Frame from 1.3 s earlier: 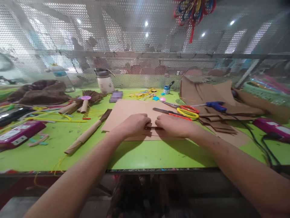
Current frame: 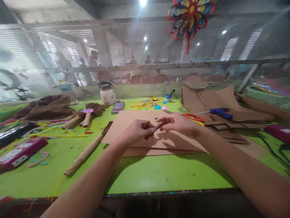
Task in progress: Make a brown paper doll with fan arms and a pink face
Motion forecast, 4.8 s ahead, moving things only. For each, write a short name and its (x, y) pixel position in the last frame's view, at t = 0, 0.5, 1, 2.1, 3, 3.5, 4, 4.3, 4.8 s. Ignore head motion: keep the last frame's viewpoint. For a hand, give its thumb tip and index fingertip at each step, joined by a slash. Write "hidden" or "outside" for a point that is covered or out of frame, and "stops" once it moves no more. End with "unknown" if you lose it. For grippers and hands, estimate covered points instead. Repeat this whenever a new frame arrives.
pleated brown paper piece: (157, 127) (157, 128) (159, 127) (164, 123) (163, 121) (162, 121) (162, 121) (162, 122) (159, 131)
pleated brown paper piece: hidden (148, 126) (150, 129) (154, 139) (148, 130) (145, 124) (142, 123) (144, 123) (148, 126)
left hand: (158, 130)/(156, 134) (158, 129)/(156, 134) (155, 130)/(156, 135) (162, 135)/(159, 130) (158, 128)/(156, 137) (156, 126)/(154, 133) (155, 125)/(153, 133) (157, 126)/(155, 133) (162, 129)/(164, 131)
right hand: (162, 128)/(156, 123) (161, 123)/(163, 126) (166, 120)/(167, 123) (174, 115)/(170, 113) (173, 108)/(165, 112) (171, 118)/(164, 113) (173, 117)/(164, 114) (171, 116)/(166, 115) (165, 121)/(161, 122)

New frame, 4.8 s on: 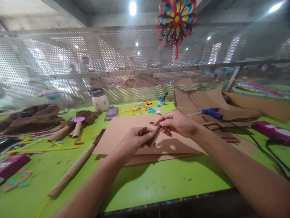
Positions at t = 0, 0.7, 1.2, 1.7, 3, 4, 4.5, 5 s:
pleated brown paper piece: (155, 136) (147, 133) (127, 118) (126, 116) (123, 112) stops
pleated brown paper piece: (143, 131) (134, 128) (112, 122) (111, 122) (109, 118) stops
scissors with yellow and red handles: hidden (180, 121) (177, 121) (171, 116) (164, 131) stops
left hand: (157, 134)/(159, 136) (148, 129)/(144, 130) (126, 118)/(124, 122) (125, 117)/(124, 120) (124, 114)/(123, 116) stops
right hand: (160, 125)/(156, 126) (180, 109)/(178, 111) (177, 125)/(175, 120) (169, 119)/(165, 113) (164, 136)/(158, 124) (165, 136)/(157, 124) (164, 136)/(156, 123) (164, 138)/(157, 127)

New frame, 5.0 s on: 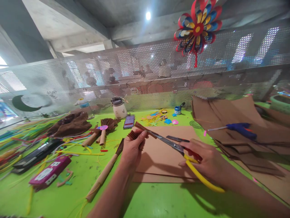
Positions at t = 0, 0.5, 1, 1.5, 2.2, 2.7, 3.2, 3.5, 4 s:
pleated brown paper piece: (145, 130) (148, 132) (149, 132) (150, 134) (154, 138) (154, 139) (158, 141) stops
pleated brown paper piece: (133, 136) (136, 137) (136, 137) (132, 136) (136, 137) (135, 137) (138, 139) stops
scissors with yellow and red handles: (186, 155) (185, 155) (185, 156) (184, 156) (182, 156) (181, 159) stops
left hand: (146, 133)/(144, 133) (149, 135)/(147, 135) (149, 134)/(148, 136) (144, 131)/(144, 132) (148, 133)/(148, 135) (147, 133)/(147, 135) (151, 135)/(150, 136) stops
right hand: (186, 159)/(178, 146) (185, 160)/(177, 148) (184, 160)/(177, 149) (185, 160)/(178, 150) (182, 160)/(176, 151) (179, 164)/(175, 154) stops

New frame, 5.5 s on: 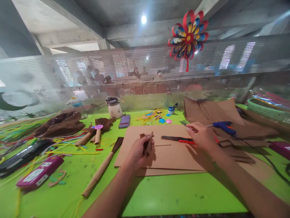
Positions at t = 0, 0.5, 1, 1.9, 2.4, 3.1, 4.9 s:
pleated brown paper piece: (149, 144) (158, 151) (161, 146) (161, 142) (159, 143) (160, 141) (147, 132)
pleated brown paper piece: (143, 137) (153, 144) (154, 144) (149, 140) (146, 138) (146, 138) (133, 135)
left hand: (151, 137)/(153, 137) (163, 143)/(164, 146) (166, 144)/(163, 149) (161, 138)/(160, 143) (154, 135)/(149, 145) (157, 136)/(154, 142) (141, 131)/(139, 134)
right hand: (188, 128)/(186, 128) (162, 140)/(162, 141) (167, 138)/(167, 140) (165, 142)/(169, 148) (164, 146)/(168, 150) (166, 142)/(168, 146) (198, 131)/(198, 126)

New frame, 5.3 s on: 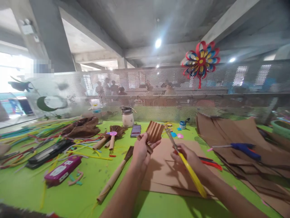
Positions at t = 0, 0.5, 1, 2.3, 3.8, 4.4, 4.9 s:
pleated brown paper piece: (155, 131) (162, 137) (162, 138) (161, 137) (166, 141) (163, 145) (164, 146)
pleated brown paper piece: (140, 139) (147, 143) (147, 143) (146, 142) (151, 145) stops
scissors with yellow and red handles: (181, 155) (179, 163) (179, 163) (179, 162) (181, 161) (184, 158) (185, 162)
left hand: (148, 133)/(146, 135) (156, 137)/(154, 140) (156, 137)/(154, 141) (154, 136)/(154, 139) (160, 140)/(159, 144) (159, 142)/(159, 145) (161, 143)/(161, 143)
right hand: (171, 155)/(173, 150) (172, 166)/(171, 153) (172, 166)/(172, 155) (173, 164)/(174, 161) (174, 162)/(173, 157) (176, 158)/(175, 154) (186, 163)/(180, 157)

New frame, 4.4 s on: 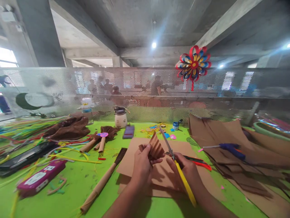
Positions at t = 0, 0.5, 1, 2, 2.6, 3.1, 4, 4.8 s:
pleated brown paper piece: (156, 147) (157, 149) (168, 159) (177, 153) (177, 162) (181, 159) stops
pleated brown paper piece: (142, 148) (144, 148) (156, 154) (159, 157) (166, 161) (169, 160) (166, 160) (166, 158)
scissors with yellow and red handles: (176, 161) (177, 165) (181, 178) (182, 176) (183, 173) (181, 177) stops
left hand: (152, 145)/(152, 147) (154, 145)/(153, 146) (166, 152)/(163, 156) (169, 160)/(168, 153) (168, 159)/(174, 158) (174, 158)/(174, 156) (171, 155)/(171, 156) (159, 150)/(158, 157)
right hand: (168, 161)/(168, 157) (178, 165)/(172, 159) (173, 156)/(170, 147) (177, 154)/(172, 147) (166, 164)/(166, 164) (169, 162)/(170, 163) (170, 162)/(175, 168) (172, 162)/(177, 168)

